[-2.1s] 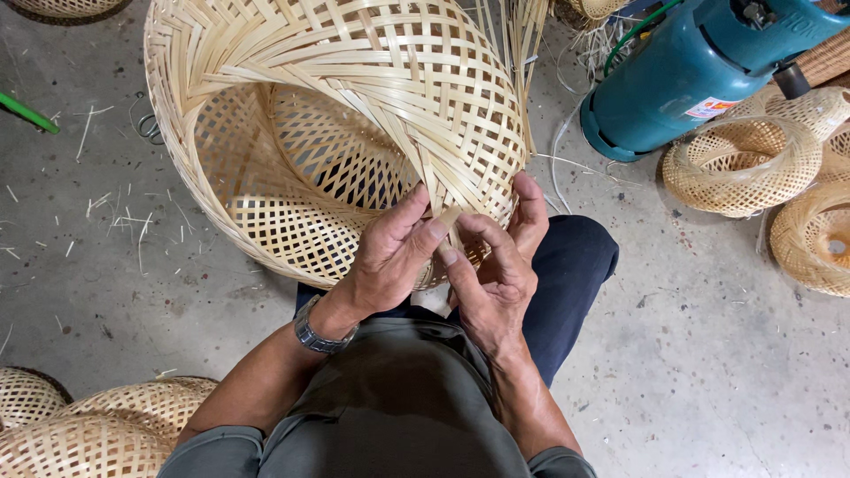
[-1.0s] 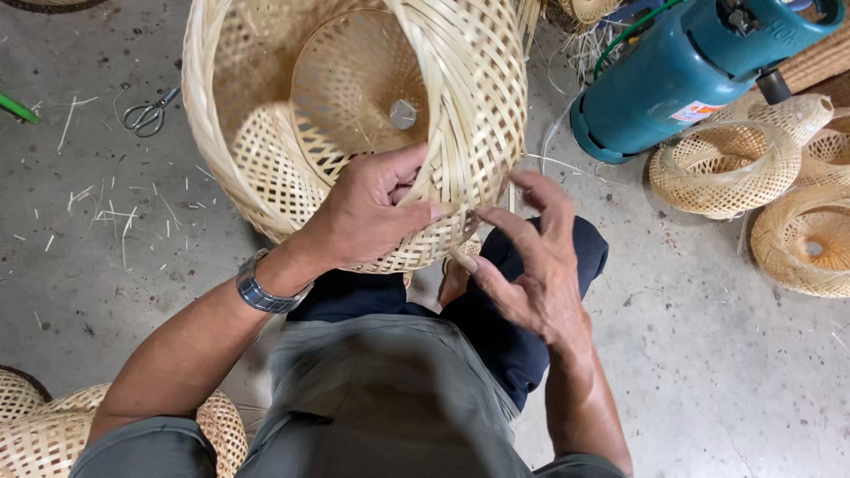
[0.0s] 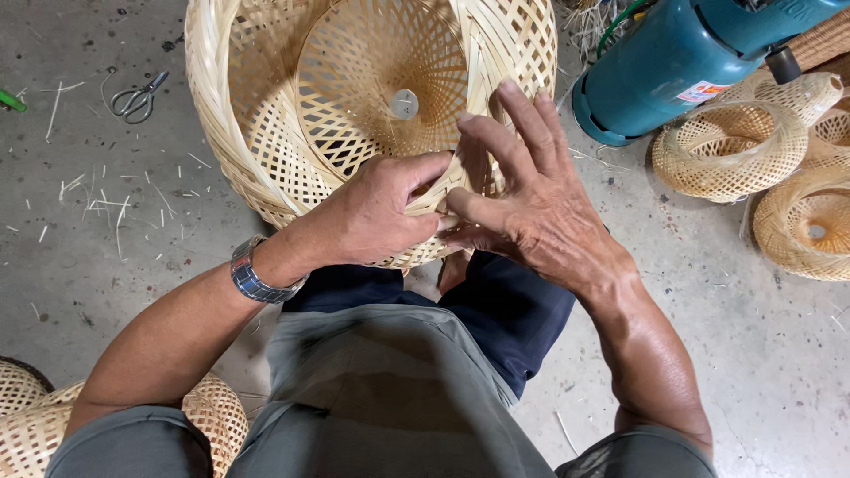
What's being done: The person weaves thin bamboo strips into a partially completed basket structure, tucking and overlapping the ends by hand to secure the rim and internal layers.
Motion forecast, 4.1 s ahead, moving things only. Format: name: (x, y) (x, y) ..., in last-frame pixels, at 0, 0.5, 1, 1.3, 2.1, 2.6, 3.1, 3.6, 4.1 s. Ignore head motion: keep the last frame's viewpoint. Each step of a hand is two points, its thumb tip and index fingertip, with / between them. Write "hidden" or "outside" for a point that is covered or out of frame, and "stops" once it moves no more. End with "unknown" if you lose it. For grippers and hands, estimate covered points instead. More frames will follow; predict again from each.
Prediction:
left hand: (446, 219)/(449, 185) (438, 216)/(452, 185) (440, 207)/(467, 156) (443, 207)/(458, 176) (445, 219)/(454, 186) (434, 208)/(451, 175) (443, 221)/(463, 185) (446, 224)/(461, 189) (441, 216)/(456, 201)
right hand: (456, 244)/(458, 205) (461, 250)/(456, 204) (453, 237)/(441, 189) (462, 235)/(465, 193) (463, 234)/(458, 200) (458, 222)/(452, 195) (459, 240)/(468, 186) (466, 244)/(454, 186) (464, 239)/(455, 186)

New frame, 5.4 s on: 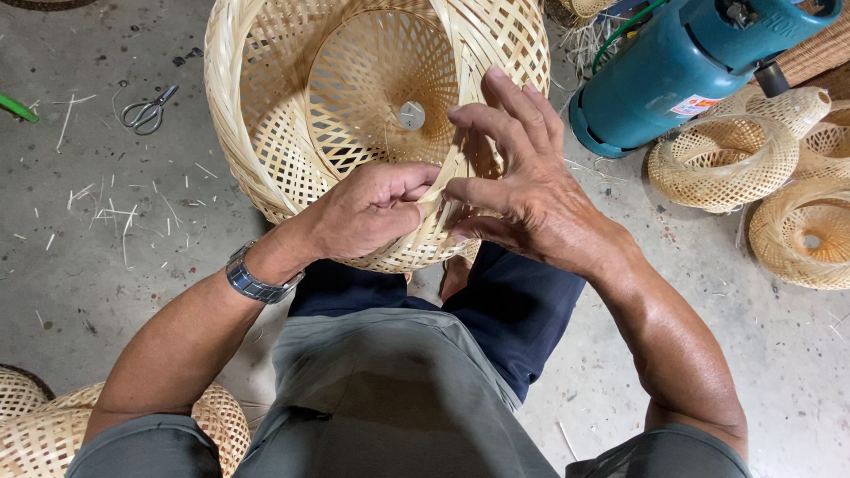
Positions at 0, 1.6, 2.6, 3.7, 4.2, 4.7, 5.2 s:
large woven bamboo basket: (377, 100) (413, 131) (367, 88) (348, 88) (345, 90) stops
left hand: (418, 215)/(460, 200) (485, 187)/(483, 183) (453, 182)/(474, 138) (455, 192)/(466, 133) (453, 190)/(451, 119) (454, 192)/(448, 118) (457, 198)/(451, 122)

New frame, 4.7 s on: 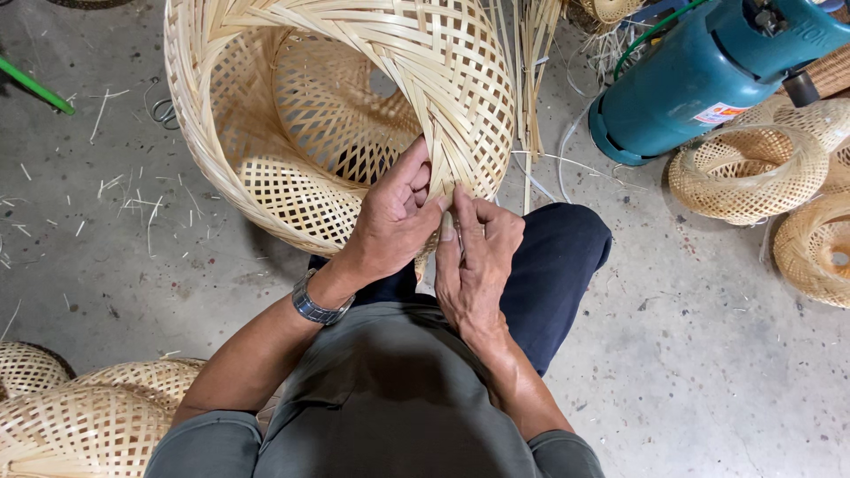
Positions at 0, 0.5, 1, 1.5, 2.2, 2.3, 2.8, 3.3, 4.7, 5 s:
large woven bamboo basket: (339, 96) (336, 95) (335, 101) (342, 104) (351, 111) stops
left hand: (447, 198)/(442, 125) (450, 203)/(445, 129) (449, 190)/(456, 173) (448, 187)/(451, 152) (458, 206)/(469, 179) (458, 205)/(468, 178) (460, 204)/(464, 167) (459, 204)/(458, 159) (460, 206)/(463, 164) (461, 207)/(465, 166)
right hand: (449, 222)/(459, 187) (456, 223)/(465, 191) (459, 228)/(470, 195) (457, 230)/(468, 197) (468, 205)/(499, 162) (469, 205)/(498, 162) (469, 201)/(495, 160) (468, 203)/(494, 161) (468, 205)/(492, 167) (469, 208)/(492, 168)

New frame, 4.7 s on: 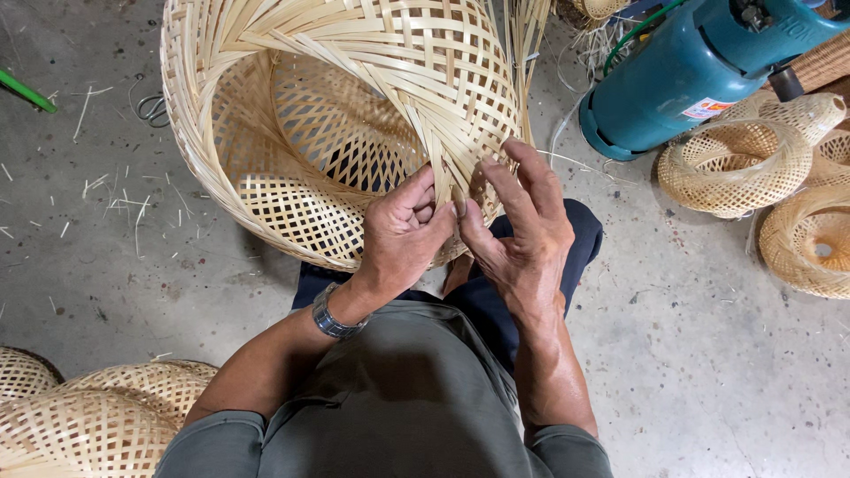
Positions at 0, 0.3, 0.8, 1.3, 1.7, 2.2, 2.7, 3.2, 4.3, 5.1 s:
left hand: (455, 206)/(458, 163) (457, 206)/(460, 165) (456, 207)/(459, 163) (454, 205)/(457, 162) (457, 209)/(459, 163) (458, 210)/(461, 168) (465, 213)/(470, 172) (447, 195)/(452, 197) (444, 173)/(449, 171) (443, 176)/(452, 170)
right hand: (464, 204)/(487, 166) (465, 208)/(488, 167) (464, 203)/(488, 163) (464, 205)/(480, 167) (469, 205)/(491, 165) (470, 200)/(500, 145) (478, 210)/(506, 153) (466, 206)/(527, 160) (428, 244)/(444, 209) (427, 245)/(446, 214)

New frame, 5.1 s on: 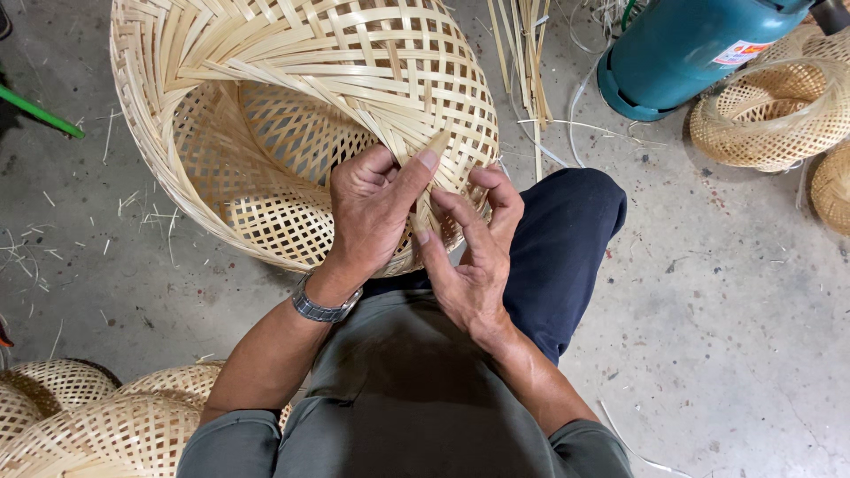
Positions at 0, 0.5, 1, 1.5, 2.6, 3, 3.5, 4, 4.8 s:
large woven bamboo basket: (304, 117) (307, 115) (307, 116) (300, 116) (302, 120) (305, 119) (300, 108) (313, 123) (331, 103)
left hand: (428, 159)/(438, 151) (391, 164)/(413, 183) (405, 191)/(429, 170) (426, 205)/(436, 166) (445, 212)/(449, 171) (447, 210)/(451, 170) (450, 215)/(454, 171) (451, 204)/(437, 179) (439, 195)/(447, 145)
right hand: (422, 232)/(437, 198) (425, 230)/(440, 195) (439, 221)/(441, 193) (445, 217)/(445, 189) (456, 204)/(475, 150) (459, 201)/(479, 148) (462, 195)/(478, 148) (456, 211)/(476, 163) (457, 190)/(471, 158)

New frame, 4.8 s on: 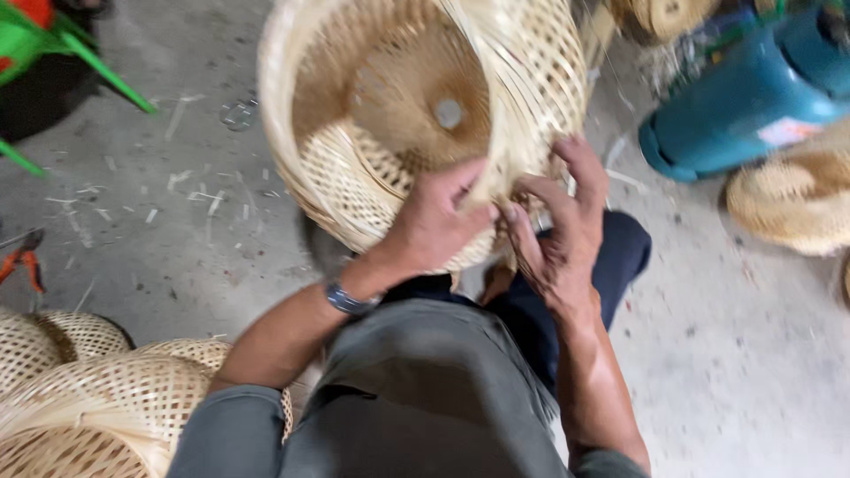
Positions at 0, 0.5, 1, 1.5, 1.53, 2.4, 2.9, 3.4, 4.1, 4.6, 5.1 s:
large woven bamboo basket: (422, 113) (426, 108) (425, 115) (424, 115) (424, 114) (424, 113) (430, 115) (432, 117) (432, 117) (424, 118) (403, 127)
left hand: (494, 207)/(510, 166) (485, 203)/(501, 169) (473, 208)/(495, 169) (476, 213)/(497, 160) (479, 212)/(500, 161) (480, 219)/(500, 166) (475, 228)/(501, 180) (474, 228)/(497, 187) (468, 227)/(498, 187) (467, 224)/(491, 184) (473, 197)/(491, 203)
right hand: (508, 207)/(529, 181) (494, 234)/(494, 198) (514, 227)/(478, 197) (498, 243)/(476, 198) (498, 244)/(477, 199) (491, 235)/(500, 195) (500, 241)/(497, 197) (502, 233)/(492, 203) (507, 239)/(487, 210) (505, 232)/(529, 186) (480, 248)/(499, 217)

